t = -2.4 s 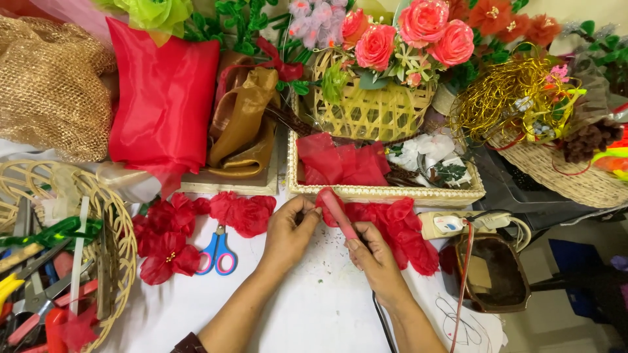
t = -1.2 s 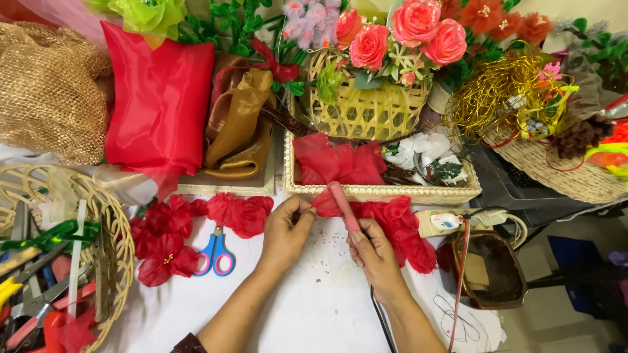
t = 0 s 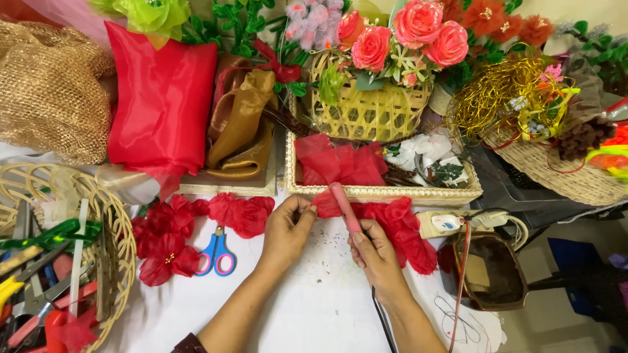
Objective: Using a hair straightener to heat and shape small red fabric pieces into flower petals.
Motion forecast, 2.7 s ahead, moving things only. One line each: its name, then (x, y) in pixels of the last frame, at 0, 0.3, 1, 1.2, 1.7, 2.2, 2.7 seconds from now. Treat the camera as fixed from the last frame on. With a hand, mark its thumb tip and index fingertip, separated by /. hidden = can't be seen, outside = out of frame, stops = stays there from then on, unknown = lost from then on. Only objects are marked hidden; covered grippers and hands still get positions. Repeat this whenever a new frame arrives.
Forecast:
pink hair straightener: (350, 217) (357, 219) (342, 222) (342, 223) (342, 224) (353, 232) (381, 254)
red fabric petal: (327, 203) (325, 199) (316, 193) (315, 193) (314, 193) (301, 203) (230, 204)
left hand: (313, 208)/(311, 219) (311, 205)/(309, 215) (308, 200)/(307, 206) (311, 204)/(303, 210) (309, 204)/(301, 214) (291, 216)/(285, 226) (248, 222)/(246, 224)
right hand: (355, 235)/(350, 231) (361, 233)/(352, 226) (349, 241)/(346, 235) (349, 240)/(346, 233) (349, 241)/(346, 236) (361, 252)/(356, 235) (387, 281)/(385, 264)

